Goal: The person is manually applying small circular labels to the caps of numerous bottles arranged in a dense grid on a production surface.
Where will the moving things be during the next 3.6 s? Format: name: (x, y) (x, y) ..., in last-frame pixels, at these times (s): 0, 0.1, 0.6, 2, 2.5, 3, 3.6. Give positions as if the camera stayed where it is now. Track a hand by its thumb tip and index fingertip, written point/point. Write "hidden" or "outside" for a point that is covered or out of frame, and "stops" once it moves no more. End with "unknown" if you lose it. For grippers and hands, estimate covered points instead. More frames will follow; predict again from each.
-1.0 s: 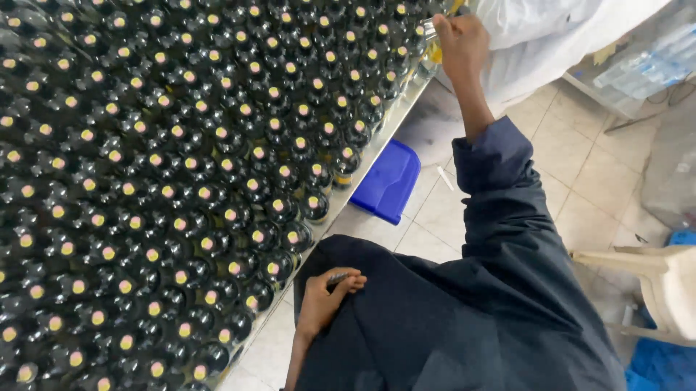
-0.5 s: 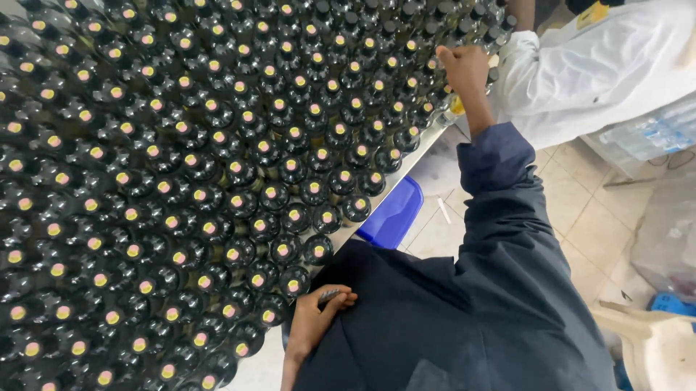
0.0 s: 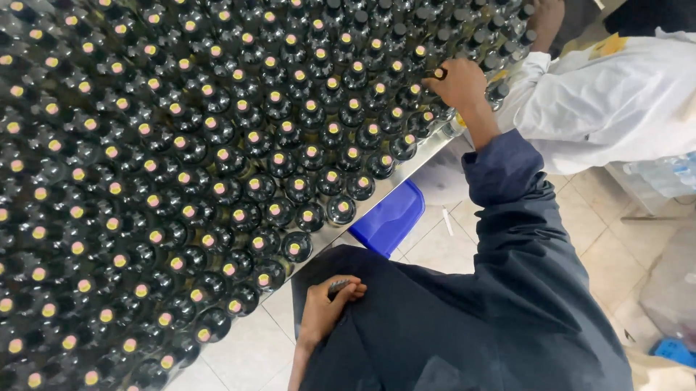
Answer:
stack of clear cap seals with round labels: (339, 287) (341, 283) (359, 255) (362, 243) (349, 257) (347, 254) (348, 251)
clear cap seal with round yellow-pink label: hidden hidden hidden (435, 140) (435, 43) (433, 40) (424, 50)
left hand: (354, 282)/(360, 281) (356, 279)/(360, 277) (363, 246)/(367, 235) (374, 243)/(379, 233) (357, 253)/(362, 245) (356, 250)/(361, 243) (357, 246)/(363, 239)
right hand: (420, 76)/(447, 86) (419, 74)/(449, 84) (393, 194)/(389, 188) (428, 127)/(437, 137) (435, 30)/(462, 45) (430, 26)/(457, 44) (410, 51)/(436, 60)

